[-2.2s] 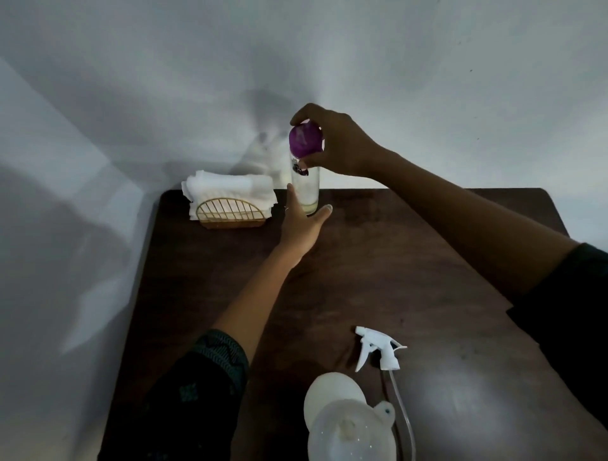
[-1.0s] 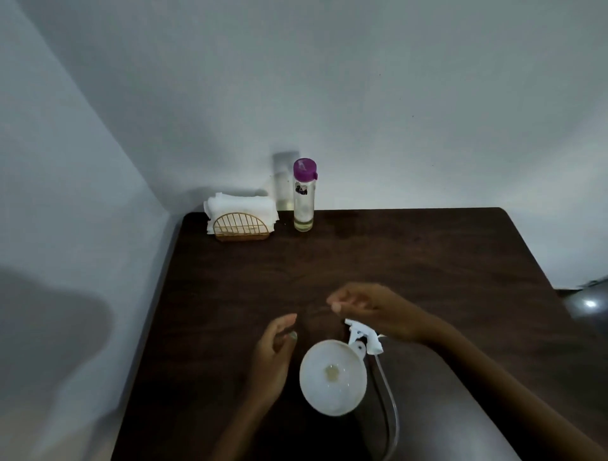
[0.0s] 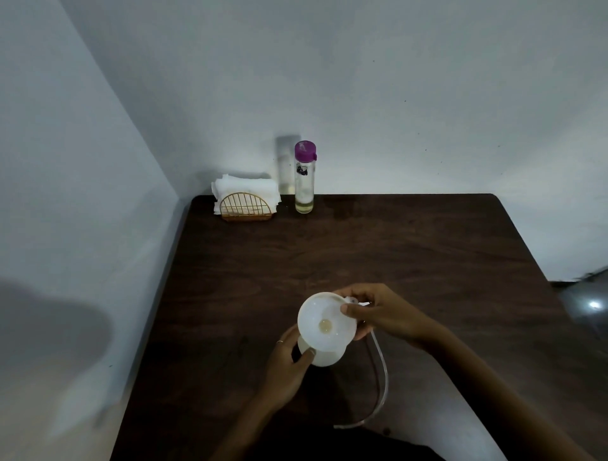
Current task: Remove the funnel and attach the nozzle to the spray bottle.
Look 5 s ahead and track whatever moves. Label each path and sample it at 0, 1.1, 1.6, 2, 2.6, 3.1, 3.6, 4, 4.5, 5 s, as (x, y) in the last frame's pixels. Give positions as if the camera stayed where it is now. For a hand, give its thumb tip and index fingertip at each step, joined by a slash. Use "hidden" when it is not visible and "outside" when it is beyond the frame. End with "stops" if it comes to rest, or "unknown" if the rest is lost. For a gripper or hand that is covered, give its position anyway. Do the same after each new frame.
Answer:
white plastic funnel: (327, 321) (340, 275) (343, 242) (347, 220) (352, 206) stops
white trigger spray nozzle with tube: (361, 304) (361, 304) (361, 304) (361, 304) (361, 304) (361, 304) (355, 301) (357, 302) (385, 262) (432, 232)
translucent white spray bottle: (323, 355) (322, 339) stops
left hand: (316, 346)/(307, 321) (289, 301)/(291, 285) (343, 251)/(331, 234) (354, 230)/(330, 214) (347, 222)/(328, 201) (290, 301)/(293, 292) (338, 402)/(330, 403) (339, 418)/(339, 411) (343, 404)/(342, 405) (336, 341)/(346, 330)
right hand: (341, 306)/(330, 298) (361, 266)/(352, 261) (354, 249)/(355, 227) (346, 234)/(363, 206) (357, 228)/(367, 197) (377, 284)/(380, 272) (353, 303)/(376, 288) (354, 311)/(372, 298) (389, 267)/(398, 266) (430, 219)/(430, 220)

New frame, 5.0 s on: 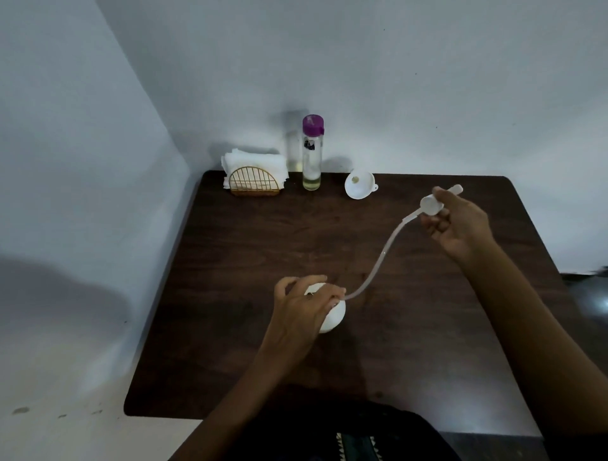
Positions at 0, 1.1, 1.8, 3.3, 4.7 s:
white trigger spray nozzle with tube: (433, 202) (413, 193) (339, 258) (322, 283) (324, 285)
translucent white spray bottle: (328, 309) (329, 310) (329, 309) (321, 318) (317, 320)
left hand: (332, 300)/(342, 292) (334, 298)/(331, 283) (331, 294)/(323, 281) (322, 306)/(311, 290) (319, 308)/(315, 294)
right hand: (432, 189)/(433, 193) (400, 191)/(434, 177) (325, 280)/(339, 229) (317, 301)/(312, 291) (305, 310)/(320, 296)

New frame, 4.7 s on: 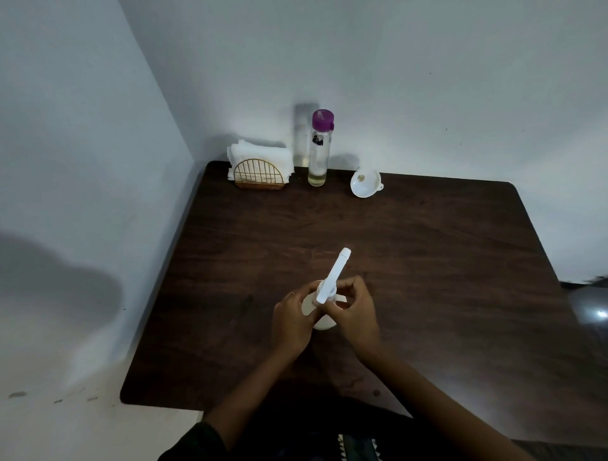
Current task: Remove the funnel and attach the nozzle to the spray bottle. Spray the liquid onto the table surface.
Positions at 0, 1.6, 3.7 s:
white trigger spray nozzle with tube: (333, 277) (342, 277) (422, 302)
translucent white spray bottle: (323, 312) (329, 309) (438, 374)
right hand: (315, 301)/(330, 287) (319, 289)/(341, 285) (401, 295)/(395, 299)

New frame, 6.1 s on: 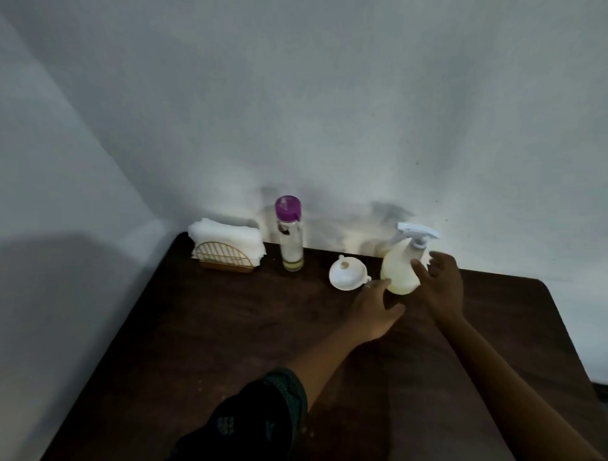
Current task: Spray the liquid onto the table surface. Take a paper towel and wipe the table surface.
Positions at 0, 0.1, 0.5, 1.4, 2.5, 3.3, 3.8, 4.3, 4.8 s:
white paper towel: hidden hidden hidden hidden hidden (196, 227) (200, 211) (197, 235) (199, 344)
left hand: (419, 302)/(408, 271) (382, 326)/(376, 303) (276, 336)/(283, 322) (198, 224)/(198, 218) (199, 215)/(200, 217) (183, 218)/(203, 235) (180, 220)/(209, 239) (149, 225)/(186, 233) (195, 319)/(204, 311)
right hand: (413, 263)/(428, 254) (417, 275)/(422, 270) (312, 326)/(305, 325) (226, 245)/(236, 231) (232, 248)/(233, 238) (200, 217)/(202, 219) (211, 191)/(215, 195) (213, 205)/(206, 212) (208, 337)/(220, 318)

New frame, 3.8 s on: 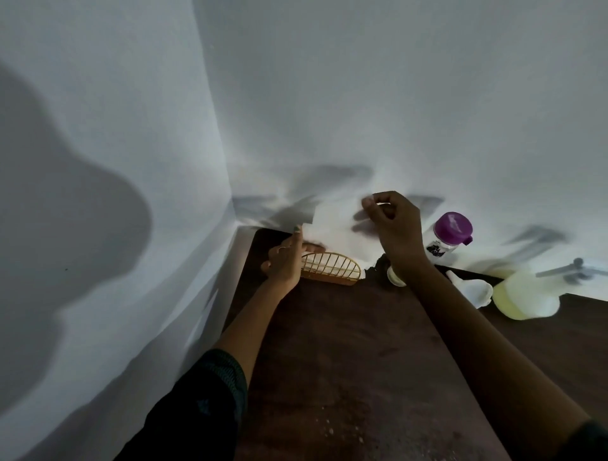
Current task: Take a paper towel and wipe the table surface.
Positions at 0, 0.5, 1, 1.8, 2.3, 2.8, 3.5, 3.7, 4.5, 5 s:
white paper towel: (344, 221) (382, 264) (429, 419) outside outside outside outside (393, 430) outside (346, 383)
left hand: (296, 223)/(305, 242) (319, 245)/(326, 247) (428, 388)/(414, 369) outside/(448, 445) outside/(504, 460) outside outside (307, 453)/(294, 424) (239, 444)/(227, 408) (239, 435)/(231, 407)
right hand: (366, 198)/(365, 202) (412, 228)/(400, 235) (464, 419)/(440, 380) outside outside outside outside (402, 430)/(395, 419) outside (346, 408)/(342, 372)

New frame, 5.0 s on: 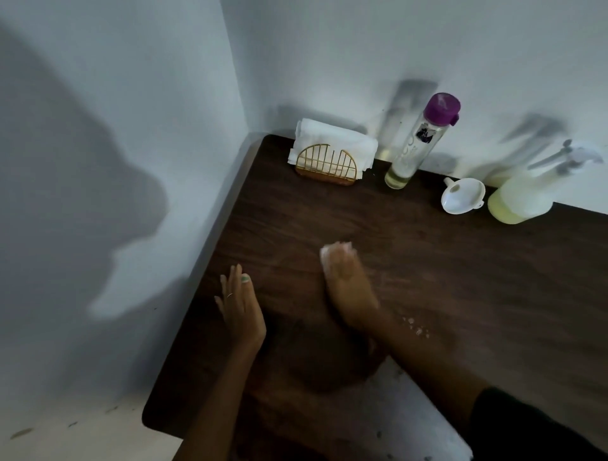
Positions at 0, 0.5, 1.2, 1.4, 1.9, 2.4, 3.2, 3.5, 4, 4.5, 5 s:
white paper towel: (333, 255) (351, 263) (300, 360) (369, 275) (338, 333) (436, 262) (374, 360) (388, 341) (401, 327) (399, 330) (405, 335)
left hand: (240, 279)/(235, 265) (252, 282)/(242, 269) (273, 286)/(253, 272) (273, 290)/(253, 274) (281, 292)/(260, 276) (291, 301)/(269, 284) (310, 303)/(298, 290) (377, 320)/(384, 324) (387, 325)/(384, 322) (398, 316)/(400, 317) (408, 326)/(410, 321)
right hand: (330, 273)/(330, 247) (358, 280)/(349, 254) (314, 378)/(298, 352) (380, 294)/(368, 269) (349, 354)/(340, 324) (438, 281)/(434, 263) (389, 350)/(375, 345) (405, 334)/(384, 330) (410, 329)/(414, 322) (408, 352)/(396, 334) (405, 329)/(404, 313)

